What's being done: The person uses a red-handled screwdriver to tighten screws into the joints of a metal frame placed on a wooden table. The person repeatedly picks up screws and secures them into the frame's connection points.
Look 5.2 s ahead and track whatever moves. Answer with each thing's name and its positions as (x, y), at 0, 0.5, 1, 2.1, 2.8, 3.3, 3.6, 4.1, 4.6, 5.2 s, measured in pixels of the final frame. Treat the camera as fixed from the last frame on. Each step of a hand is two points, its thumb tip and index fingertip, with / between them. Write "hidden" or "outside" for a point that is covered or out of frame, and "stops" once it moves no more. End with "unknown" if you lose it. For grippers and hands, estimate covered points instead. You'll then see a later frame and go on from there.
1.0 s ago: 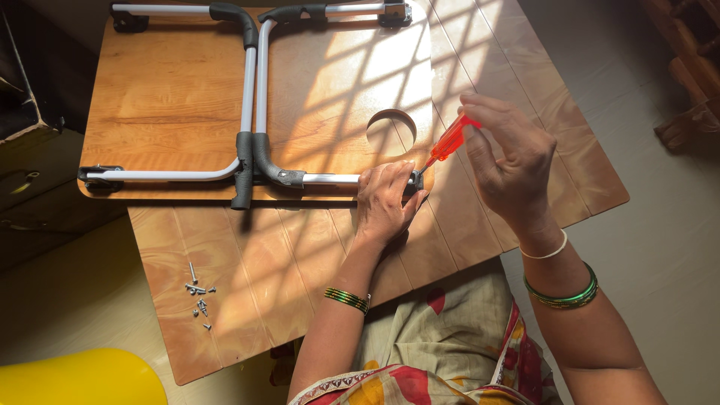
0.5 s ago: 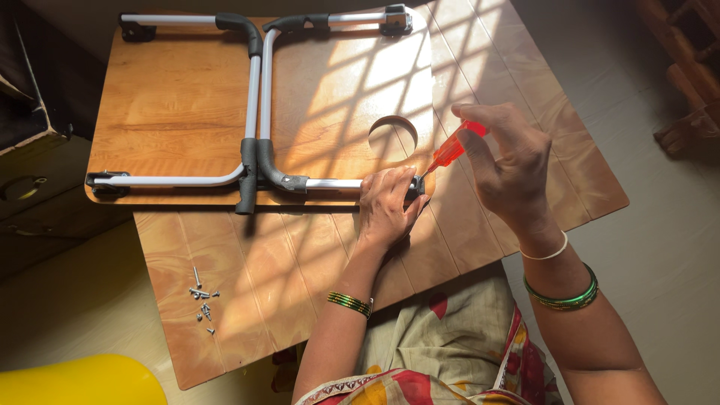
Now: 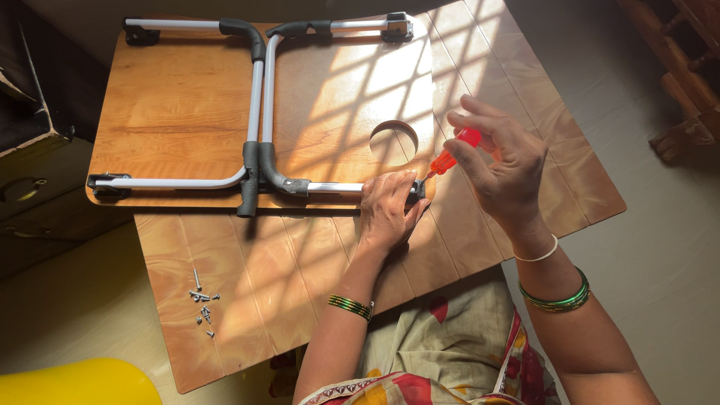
red-handled screwdriver: (450, 155) (451, 152) (442, 159) (450, 158) (454, 158) (458, 151) (458, 160) (473, 155) (460, 160) (462, 154)
left hand: (427, 203)/(413, 173) (428, 204)/(414, 175) (427, 205)/(413, 175) (428, 204)/(413, 174) (430, 208)/(415, 186) (424, 207)/(415, 184) (424, 206)/(414, 188) (434, 206)/(410, 181) stops
right hand: (449, 144)/(459, 122) (464, 136)/(470, 115) (447, 144)/(453, 130) (455, 140)/(464, 127) (454, 146)/(469, 129) (479, 134)/(475, 110) (463, 136)/(478, 123) (491, 138)/(497, 110) (451, 139)/(478, 131) (440, 152)/(459, 124)

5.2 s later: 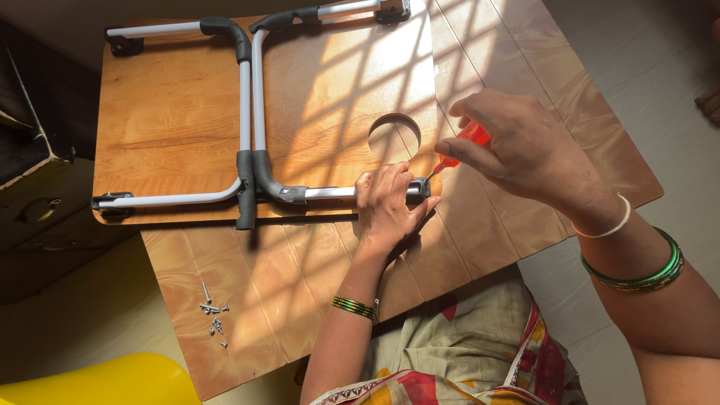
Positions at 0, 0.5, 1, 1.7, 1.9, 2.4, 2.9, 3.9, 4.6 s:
red-handled screwdriver: (459, 150) (458, 156) (456, 156) (463, 155) (462, 158) (458, 155) (461, 167) stops
right hand: (435, 150)/(454, 117) (463, 151)/(459, 116) (453, 146)/(479, 126) (440, 151)/(469, 126) (449, 154)/(477, 132) (465, 154)/(458, 134) (454, 151)/(459, 113) (460, 154)/(458, 101) (457, 153)/(462, 98)

